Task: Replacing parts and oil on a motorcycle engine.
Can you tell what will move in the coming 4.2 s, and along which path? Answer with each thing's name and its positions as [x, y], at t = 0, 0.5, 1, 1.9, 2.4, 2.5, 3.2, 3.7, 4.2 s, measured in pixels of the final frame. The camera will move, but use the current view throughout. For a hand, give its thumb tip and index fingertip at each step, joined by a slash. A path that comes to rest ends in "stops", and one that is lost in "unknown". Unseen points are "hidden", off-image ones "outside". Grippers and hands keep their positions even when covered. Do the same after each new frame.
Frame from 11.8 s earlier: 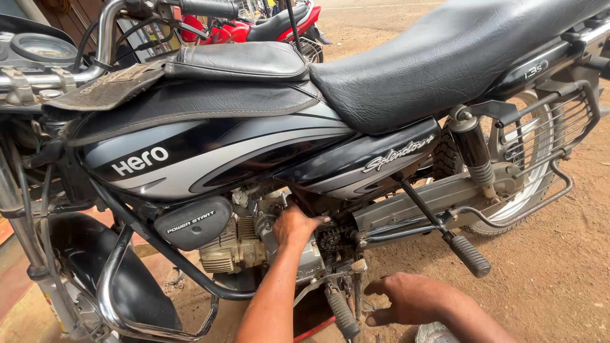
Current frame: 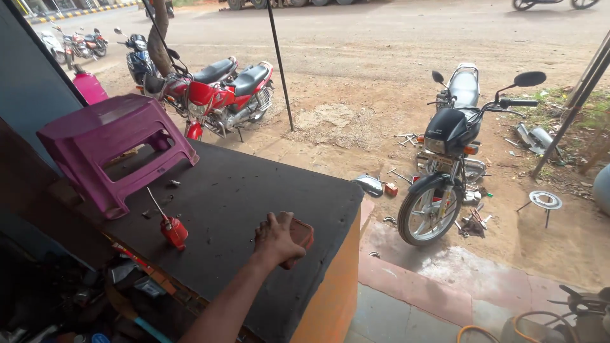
red plastic box lid: [298, 233] [282, 223] [237, 304] [272, 311] stops
left hand: [297, 255]/[286, 212] [302, 245]/[272, 207] [224, 322]/[210, 318] outside outside outside outside outside outside

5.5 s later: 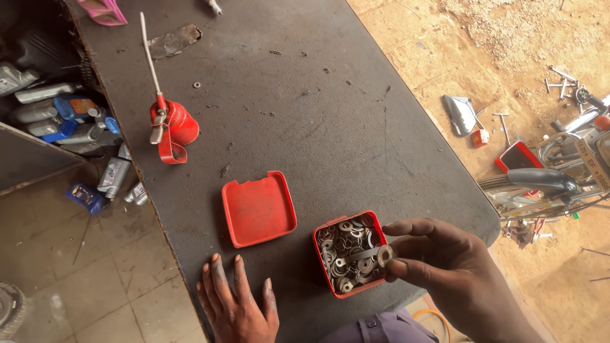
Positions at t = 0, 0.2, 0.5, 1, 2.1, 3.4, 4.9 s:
flat metal washer: [384, 255] [379, 250] [365, 249] [293, 259] [283, 255] [280, 251] hidden
left hand: [268, 283]/[235, 258] [264, 283]/[231, 258] [306, 272]/[302, 249] [289, 258]/[291, 265] [284, 257]/[282, 258] [282, 253]/[279, 254] unknown
right hand: [397, 265]/[385, 236] [395, 263]/[385, 240] [381, 258]/[373, 239] [350, 268]/[343, 251] [352, 265]/[344, 256] [324, 286]/[328, 283] unknown

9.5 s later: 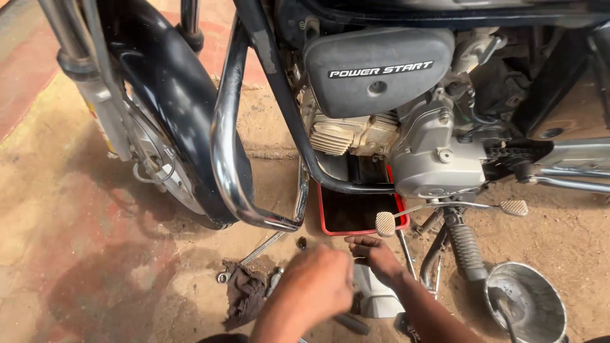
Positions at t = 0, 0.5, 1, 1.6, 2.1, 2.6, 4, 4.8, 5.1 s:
flat metal washer: hidden [298, 245] [296, 242] [292, 258] [294, 260] hidden hidden hidden hidden
short metal bolt: hidden [327, 240] [304, 250] [298, 260] [298, 263] [340, 270] [520, 201] [499, 189] [499, 187]
left hand: [337, 293]/[340, 295] [291, 249]/[291, 251] [288, 248]/[293, 244] [281, 261]/[288, 252] [282, 269]/[287, 256] [327, 252]/[336, 237] [364, 288]/[364, 279] [496, 181]/[464, 152] [491, 182]/[465, 159]
right hand: [357, 250]/[350, 241] [345, 241]/[332, 230] [312, 257]/[308, 243] [299, 275]/[308, 255] [300, 278]/[310, 263] [345, 281]/[356, 270] [527, 207]/[532, 200] [502, 197]/[503, 193] [504, 195]/[509, 191]

